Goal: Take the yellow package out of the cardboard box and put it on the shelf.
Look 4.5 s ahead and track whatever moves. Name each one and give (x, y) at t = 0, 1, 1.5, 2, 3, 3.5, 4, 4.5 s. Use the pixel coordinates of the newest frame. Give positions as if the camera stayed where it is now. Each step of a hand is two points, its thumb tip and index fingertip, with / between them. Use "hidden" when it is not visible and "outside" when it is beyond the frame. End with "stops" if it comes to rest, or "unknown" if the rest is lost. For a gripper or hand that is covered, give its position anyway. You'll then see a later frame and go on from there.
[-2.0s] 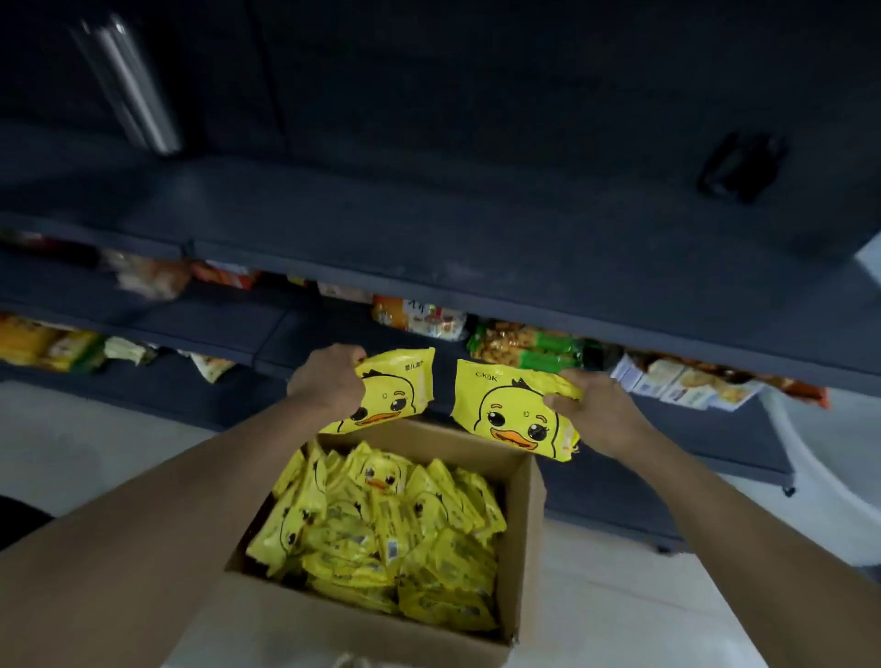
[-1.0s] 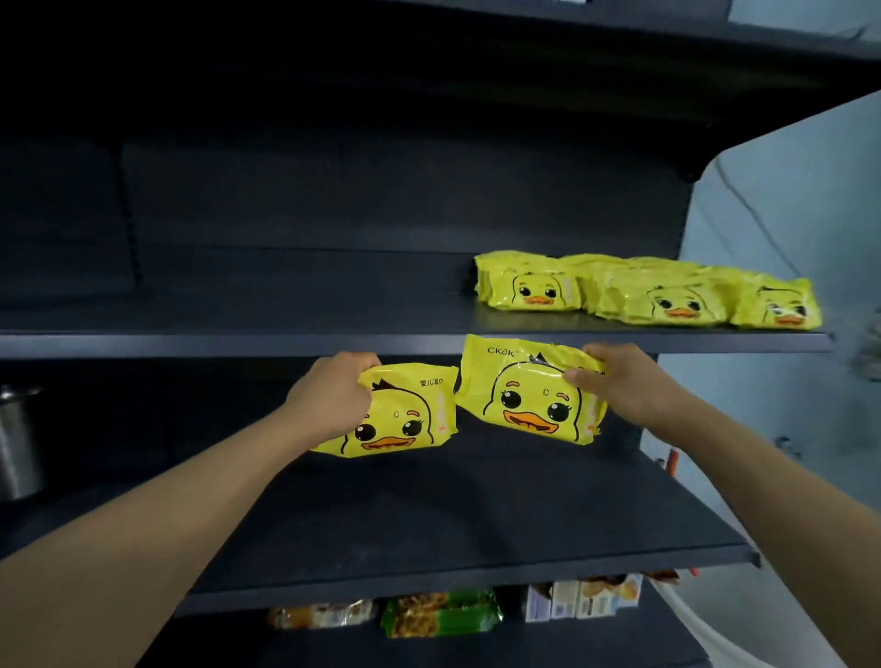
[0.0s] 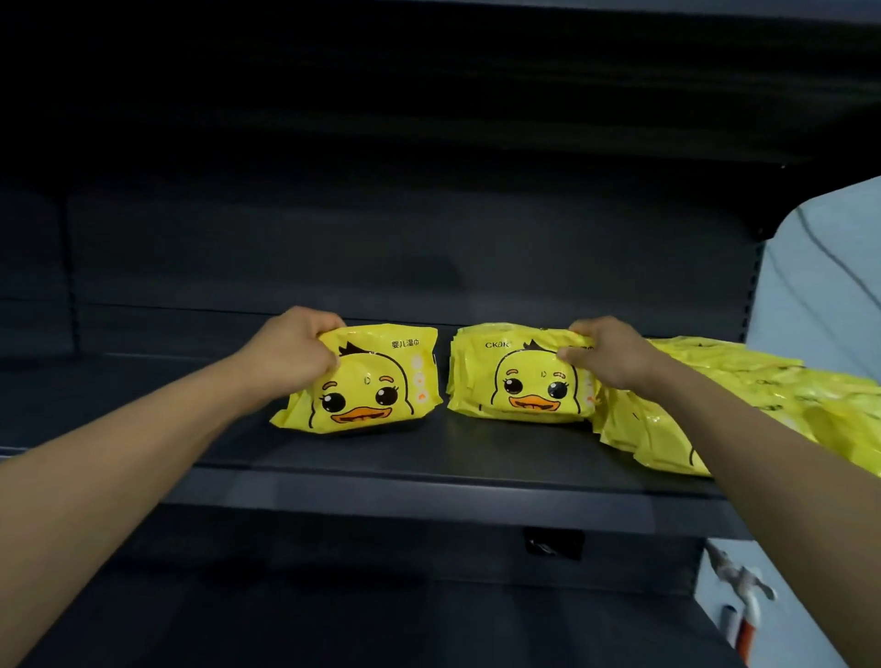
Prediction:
yellow duck wipes package: (361, 379) (530, 399) stops
left hand: (328, 363)/(355, 357) (508, 372)/(524, 353) (452, 396)/(451, 366) (235, 508)/(251, 463) outside outside outside outside
right hand: (555, 345)/(566, 318) (626, 364)/(633, 337) (592, 395)/(598, 351) (369, 527)/(393, 448) outside outside outside outside

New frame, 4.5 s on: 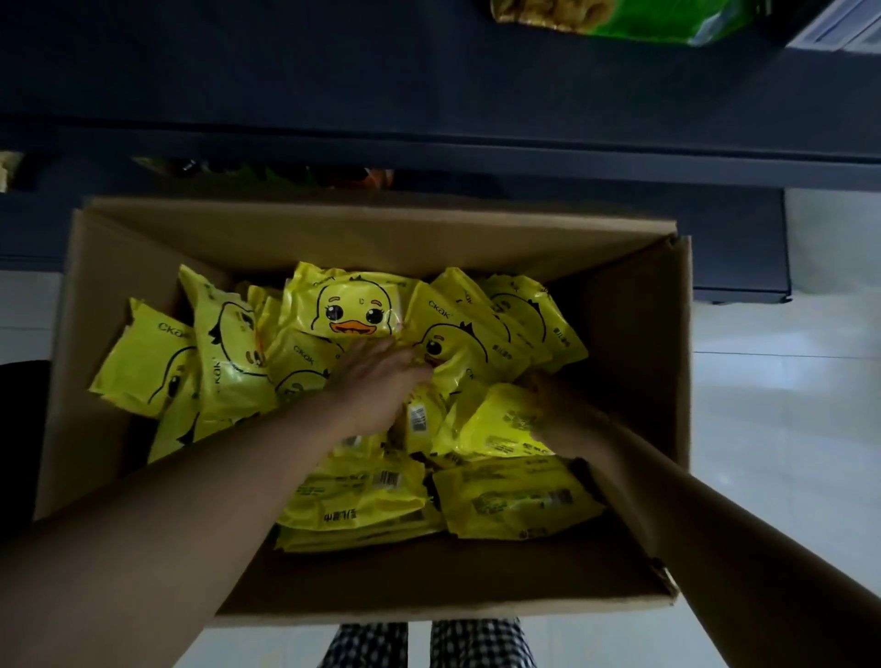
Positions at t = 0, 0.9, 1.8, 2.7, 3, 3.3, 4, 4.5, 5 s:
yellow duck wipes package: (417, 406) (344, 382) (311, 397) hidden hidden hidden hidden hidden hidden
yellow duck wipes package: (496, 420) (499, 382) (434, 371) hidden hidden hidden hidden hidden hidden
left hand: (395, 400)/(435, 365) (351, 331)/(332, 325) (304, 332)/(289, 357) unknown
right hand: (536, 423)/(519, 382) (494, 366)/(529, 334) (466, 392)/(466, 397) unknown

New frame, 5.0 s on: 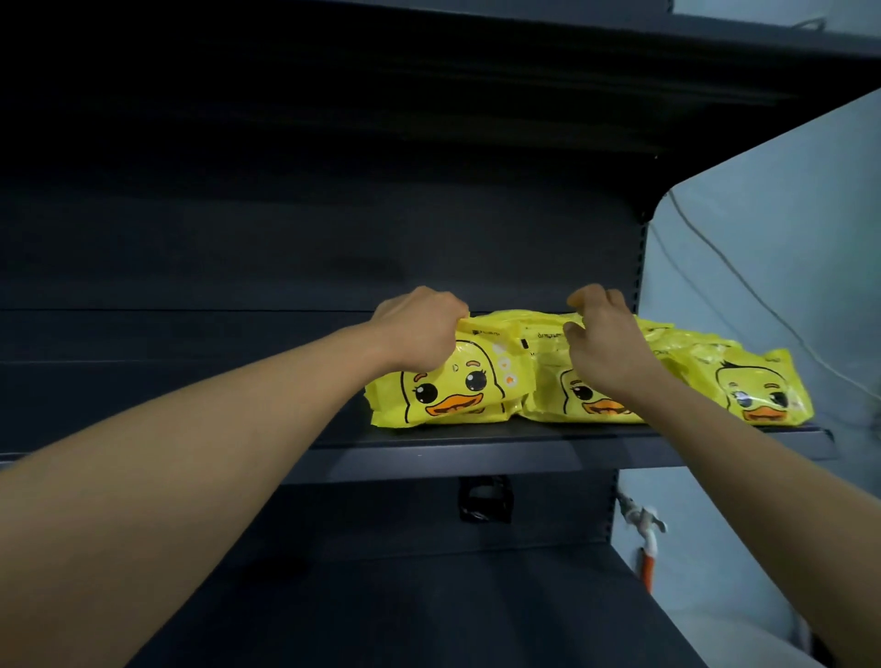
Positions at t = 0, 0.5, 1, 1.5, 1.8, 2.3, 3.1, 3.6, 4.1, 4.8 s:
yellow duck wipes package: (445, 377) (332, 356) (287, 338) (320, 331) (331, 337) (330, 336) (327, 332) (327, 332) (327, 332) hidden
left hand: (435, 322)/(444, 337) (326, 298)/(335, 317) (279, 288)/(293, 307) (318, 296)/(323, 308) (323, 302)/(337, 299) (328, 297)/(339, 306) (283, 309)/(287, 297) (137, 394)/(144, 367) outside outside
right hand: (569, 322)/(570, 298) (487, 338)/(501, 301) (425, 293)/(439, 264) (417, 282)/(421, 261) (417, 288)/(419, 267) (421, 287)/(421, 269) (389, 295)/(393, 264) (270, 384)/(288, 333) outside/(187, 627) outside

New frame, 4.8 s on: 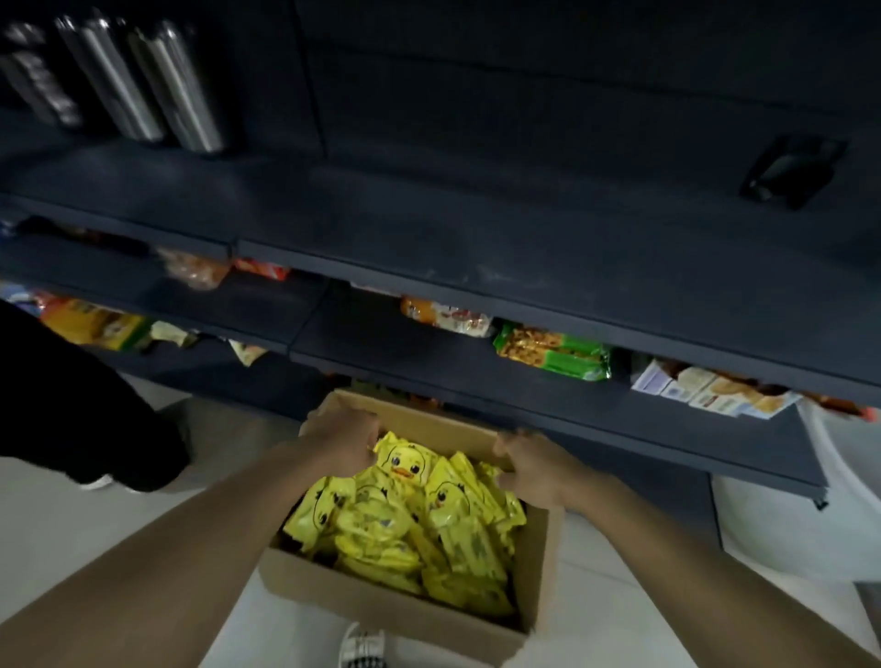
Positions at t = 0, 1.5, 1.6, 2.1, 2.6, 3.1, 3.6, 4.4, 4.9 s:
yellow duck wipes package: (471, 547) (454, 555) (456, 560) (460, 499) (444, 531) (437, 530) (501, 477) (517, 487) (545, 405)
yellow duck wipes package: hidden hidden hidden hidden hidden hidden (460, 535) (451, 518) (434, 409)
left hand: (379, 454)/(374, 442) (397, 513)/(398, 503) (397, 512)/(398, 503) (400, 504)/(405, 494) (402, 512)/(406, 500) (408, 512)/(411, 500) (448, 514)/(460, 501) (440, 493)/(452, 495) (422, 377)/(448, 377)
right hand: (490, 471)/(497, 445) (462, 552)/(477, 538) (470, 559)/(472, 542) (472, 504)/(477, 497) (464, 535)/(480, 517) (454, 520)/(467, 512) (519, 464)/(520, 462) (537, 471)/(539, 467) (581, 387)/(583, 380)

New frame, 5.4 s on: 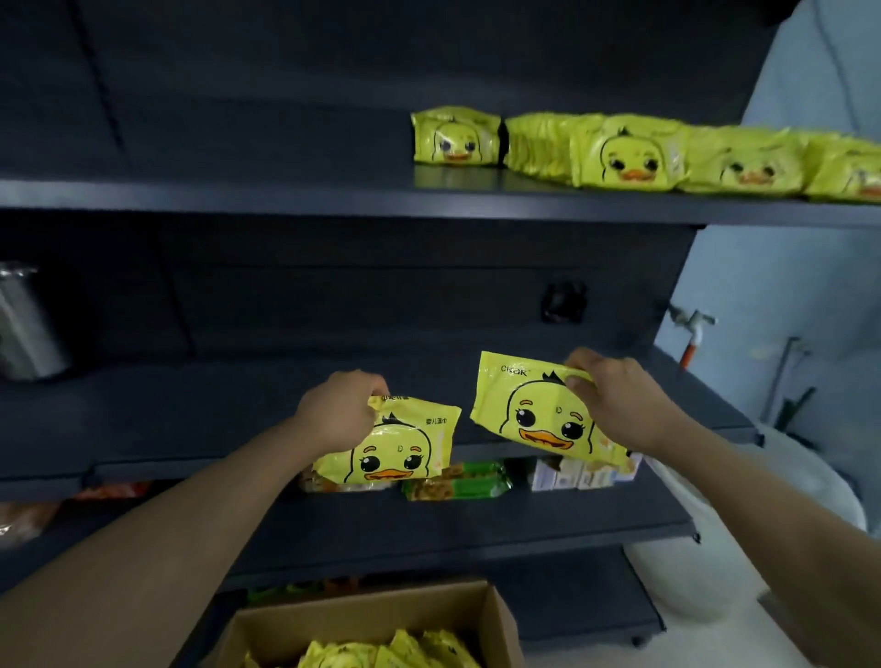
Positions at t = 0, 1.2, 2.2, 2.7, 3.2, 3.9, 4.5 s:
yellow duck wipes package: (548, 412) (589, 86) (465, 125) (477, 133) hidden hidden hidden
yellow duck wipes package: (390, 442) (396, 117) (387, 111) (420, 114) (464, 139) (465, 130) (465, 130)
left hand: (367, 407)/(392, 399) (377, 66)/(386, 64) (369, 86)/(376, 86) (407, 91)/(414, 89) (452, 113)/(456, 110) (429, 99)/(423, 78) (414, 218)/(415, 196)
right hand: (569, 369)/(566, 372) (621, 32)/(608, 47) (467, 99)/(463, 98) (498, 83)/(488, 70) (537, 84)/(533, 70) (516, 89)/(514, 69) (488, 243)/(489, 219)

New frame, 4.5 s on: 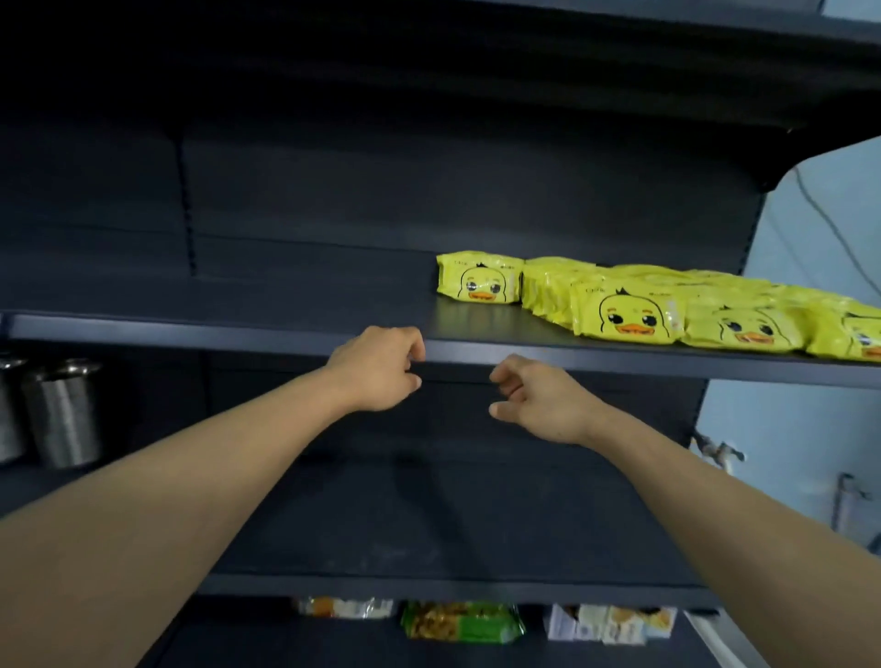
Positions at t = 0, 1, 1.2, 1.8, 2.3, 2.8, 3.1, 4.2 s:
yellow duck wipes package: hidden outside outside outside outside outside outside (349, 588)
yellow duck wipes package: hidden outside outside outside outside outside outside (500, 576)
left hand: (419, 377)/(422, 356) outside outside outside outside outside outside (344, 546)/(351, 541)
right hand: (485, 404)/(489, 378) outside outside outside outside outside outside (507, 549)/(506, 542)

